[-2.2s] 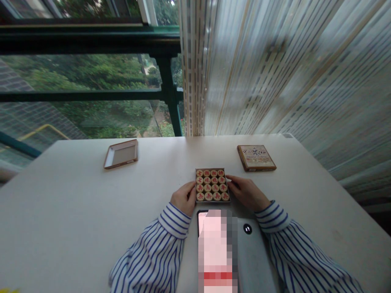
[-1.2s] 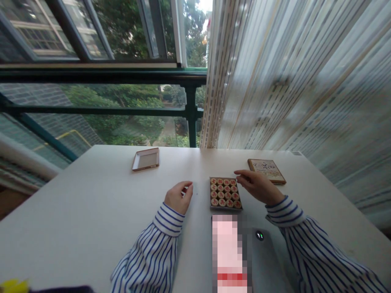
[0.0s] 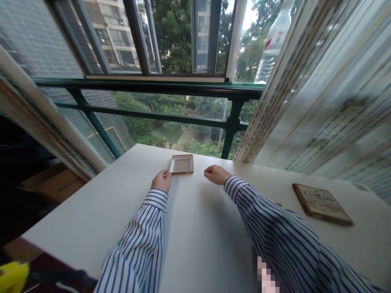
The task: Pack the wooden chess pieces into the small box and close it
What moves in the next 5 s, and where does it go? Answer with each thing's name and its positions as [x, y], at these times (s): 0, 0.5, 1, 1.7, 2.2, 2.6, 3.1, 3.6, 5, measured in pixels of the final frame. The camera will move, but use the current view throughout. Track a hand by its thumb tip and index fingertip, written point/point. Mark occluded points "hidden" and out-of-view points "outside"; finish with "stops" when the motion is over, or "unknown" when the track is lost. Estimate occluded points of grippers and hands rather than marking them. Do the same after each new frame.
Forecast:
printed chess box lid: [181, 164] [182, 164] [182, 164] [187, 159] [197, 158] [212, 161] [233, 166] [250, 175] [266, 181]
left hand: [170, 173]/[169, 170] [170, 167]/[171, 165] [171, 167]/[173, 167] [173, 165]/[174, 160] [183, 164]/[183, 160] [198, 166]/[197, 162] [220, 172]/[217, 168] [238, 179]/[233, 174] [255, 179]/[250, 176]
right hand: [207, 175]/[207, 180] [194, 170]/[196, 171] unknown

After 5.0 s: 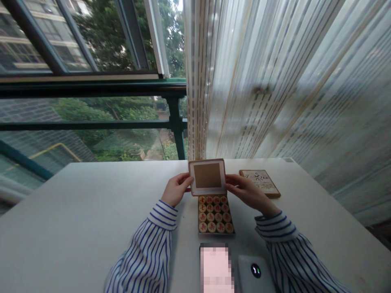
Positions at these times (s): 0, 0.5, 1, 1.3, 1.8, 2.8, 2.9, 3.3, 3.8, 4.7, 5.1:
printed chess box lid: [208, 177] [209, 179] [206, 174] [203, 178] [205, 178] [207, 176] [208, 176] [210, 180] [212, 183] [215, 171] [211, 172]
left hand: [195, 177]/[194, 174] [195, 179]/[195, 173] [184, 169]/[189, 172] [183, 169]/[189, 173] [186, 172]/[189, 176] [187, 175]/[190, 171] [188, 175]/[190, 171] [192, 177]/[193, 173] [193, 177]/[195, 174] [205, 182]/[203, 178] [202, 181]/[197, 176]
right hand: [225, 185]/[220, 178] [227, 184]/[221, 175] [225, 185]/[220, 176] [223, 189]/[217, 179] [221, 193]/[214, 184] [233, 178]/[230, 168] [233, 177]/[230, 168] [232, 177]/[229, 169] [230, 179]/[224, 175] [234, 171]/[232, 168] [228, 176]/[227, 170]

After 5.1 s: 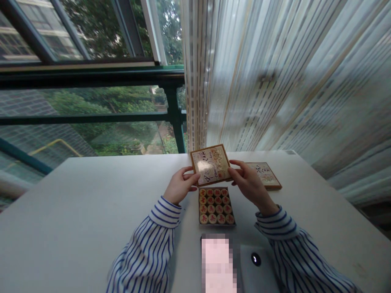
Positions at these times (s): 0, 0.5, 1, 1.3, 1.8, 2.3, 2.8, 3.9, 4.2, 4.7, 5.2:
printed chess box lid: [211, 165] [208, 167] [209, 173] [213, 184] [210, 182] [216, 165] [215, 164] [221, 187] [218, 194] [217, 198] [217, 201]
left hand: [202, 174]/[197, 169] [198, 174]/[192, 165] [196, 177]/[193, 167] [198, 183]/[199, 172] [196, 177]/[194, 169] [204, 178]/[193, 159] [203, 176]/[198, 160] [207, 209]/[206, 187] [204, 216]/[202, 195] [203, 220]/[202, 201] [203, 223]/[203, 203]
right hand: [229, 169]/[227, 163] [224, 176]/[223, 164] [232, 169]/[232, 159] [227, 176]/[222, 166] [224, 179]/[218, 170] [233, 167]/[231, 159] [230, 170]/[230, 158] [237, 212]/[235, 187] [234, 218]/[231, 194] [233, 222]/[230, 198] [234, 224]/[228, 202]

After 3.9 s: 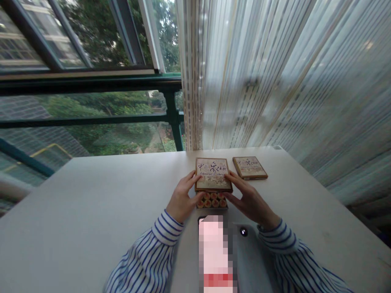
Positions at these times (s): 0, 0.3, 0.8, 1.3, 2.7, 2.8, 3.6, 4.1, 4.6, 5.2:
printed chess box lid: [213, 174] [211, 181] [211, 185] [211, 188] [210, 192] stops
left hand: [202, 193]/[201, 175] [200, 200]/[198, 183] [200, 204]/[199, 188] [200, 207]/[200, 191] [200, 209]/[200, 194] [200, 209]/[200, 195] [201, 208]/[201, 196] [200, 198]/[198, 188] [205, 193]/[205, 182] [202, 192]/[200, 183]
right hand: [227, 194]/[225, 173] [225, 199]/[222, 180] [225, 203]/[222, 184] [226, 206]/[221, 189] [225, 209]/[219, 193] [225, 209]/[219, 193] [224, 208]/[219, 195] [222, 201]/[218, 189] [216, 190]/[213, 181] [221, 188]/[219, 183]

